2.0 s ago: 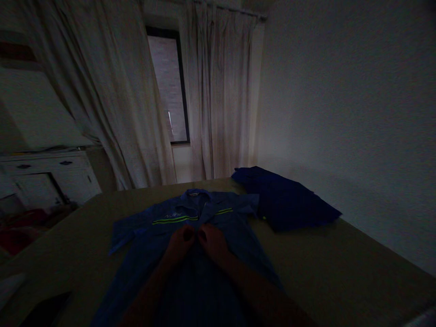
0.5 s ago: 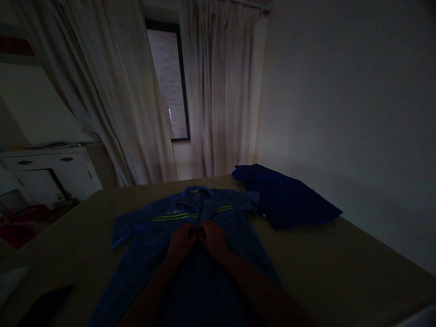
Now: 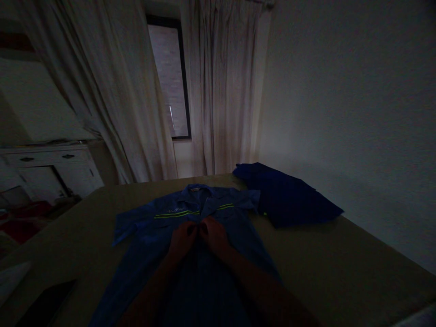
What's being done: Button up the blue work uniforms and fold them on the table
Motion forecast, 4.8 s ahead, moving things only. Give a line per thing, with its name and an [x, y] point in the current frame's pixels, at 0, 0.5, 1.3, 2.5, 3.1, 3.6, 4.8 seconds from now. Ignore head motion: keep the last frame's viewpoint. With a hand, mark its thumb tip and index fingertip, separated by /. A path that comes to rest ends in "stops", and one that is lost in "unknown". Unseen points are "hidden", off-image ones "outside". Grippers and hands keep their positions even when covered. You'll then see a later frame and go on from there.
left hand: [195, 228]/[198, 227] [196, 228]/[196, 228] [193, 226]/[196, 225] [198, 254]/[199, 255] [197, 253]/[197, 255] [195, 254]/[196, 253] [192, 256]/[194, 252]
right hand: [201, 229]/[200, 229] [201, 225]/[201, 225] [202, 224]/[201, 224] [206, 237]/[203, 240] [203, 248]/[198, 251] [203, 253]/[199, 250] [199, 253]/[195, 253]

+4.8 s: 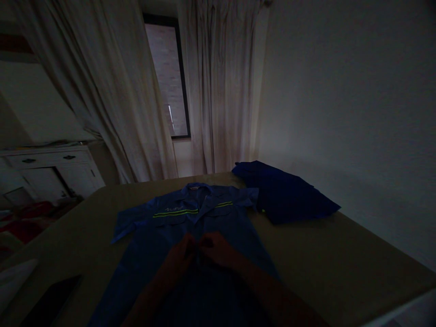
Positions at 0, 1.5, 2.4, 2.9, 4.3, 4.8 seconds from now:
blue work shirt with yellow stripes: [196, 244] [198, 244] [198, 236] stops
left hand: [193, 252]/[195, 248] [197, 244]/[198, 248] [186, 227]/[193, 225] [201, 265]/[201, 260] [200, 256]/[197, 260] [200, 261]/[202, 262]
right hand: [199, 249]/[195, 249] [206, 230]/[203, 238] [204, 247]/[206, 247] [216, 231]/[215, 231] [213, 241]/[215, 248] [206, 252]/[208, 253]

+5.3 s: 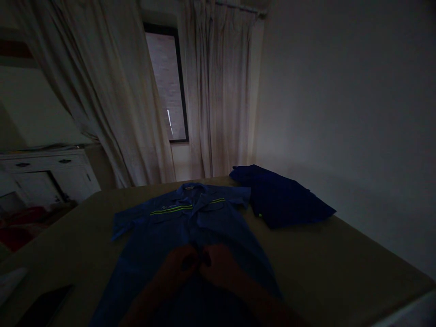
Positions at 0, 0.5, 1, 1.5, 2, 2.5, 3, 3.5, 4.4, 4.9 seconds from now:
left hand: [197, 263]/[198, 264] [196, 261]/[198, 264] [195, 261]/[199, 262] [196, 265]/[199, 266] [196, 261]/[197, 264] [195, 261]/[195, 267] [191, 271]/[193, 273] [190, 269]/[193, 269] [192, 263]/[194, 265] [192, 259]/[192, 262]
right hand: [203, 266]/[203, 264] [202, 261]/[205, 261] [202, 257]/[203, 260] [203, 264]/[205, 264] [206, 253]/[205, 266] [207, 264]/[201, 261] [206, 268]/[202, 270] [203, 267]/[200, 263] [212, 242]/[208, 245] [210, 247]/[207, 244]

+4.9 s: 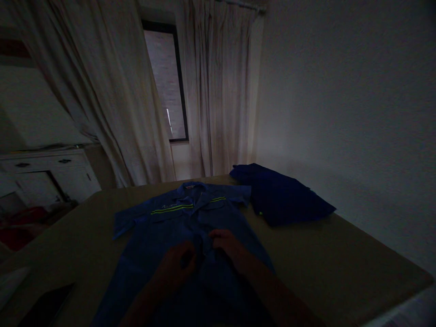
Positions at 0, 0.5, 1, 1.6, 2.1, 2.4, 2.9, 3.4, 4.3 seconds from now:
right hand: [211, 246]/[208, 243] [205, 254]/[204, 246] [204, 256]/[202, 254] [203, 253]/[200, 259] [202, 255]/[201, 255] [203, 261]/[201, 260] [200, 264]/[199, 262] [200, 260]/[199, 258] [201, 265]/[199, 260]

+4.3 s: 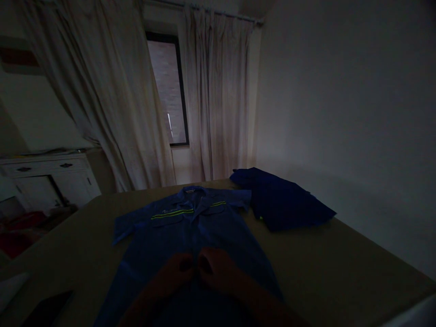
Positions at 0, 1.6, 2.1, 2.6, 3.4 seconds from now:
blue work shirt with yellow stripes: [195, 243] [192, 250] [192, 257] [192, 266] [192, 244]
right hand: [201, 271]/[199, 266] [284, 304]/[271, 285] unknown

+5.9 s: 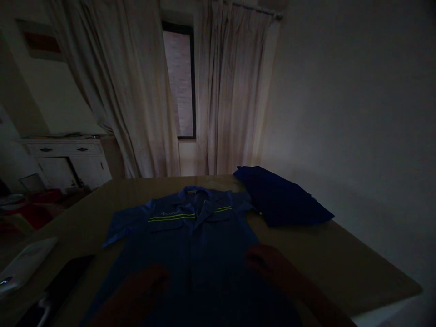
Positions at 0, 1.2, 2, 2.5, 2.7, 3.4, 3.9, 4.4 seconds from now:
blue work shirt with yellow stripes: [192, 253] [190, 239] [188, 242] [190, 240] [189, 235] [187, 254] [189, 251] [189, 251]
left hand: [169, 268]/[175, 262] [200, 209]/[197, 210] [188, 207]/[187, 206] [181, 193]/[181, 191] [177, 208]/[179, 206] [124, 219]/[121, 218] unknown
right hand: [249, 262]/[244, 257] [200, 195]/[200, 191] [199, 195]/[201, 189] unknown

